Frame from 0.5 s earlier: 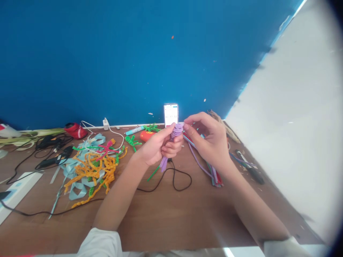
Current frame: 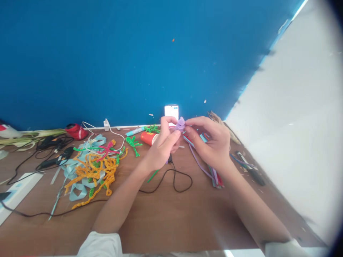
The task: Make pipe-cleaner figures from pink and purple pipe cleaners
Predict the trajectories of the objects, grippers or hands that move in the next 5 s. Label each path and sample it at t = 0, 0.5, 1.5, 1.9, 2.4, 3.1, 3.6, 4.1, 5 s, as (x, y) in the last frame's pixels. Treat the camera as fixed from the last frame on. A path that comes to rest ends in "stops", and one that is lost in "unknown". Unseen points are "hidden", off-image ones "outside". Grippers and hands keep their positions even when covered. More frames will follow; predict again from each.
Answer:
purple pipe-cleaner flower with green stem: (180, 126) (182, 126) (182, 129) (182, 130) (182, 131) (181, 126) (178, 129) (180, 130) (177, 133)

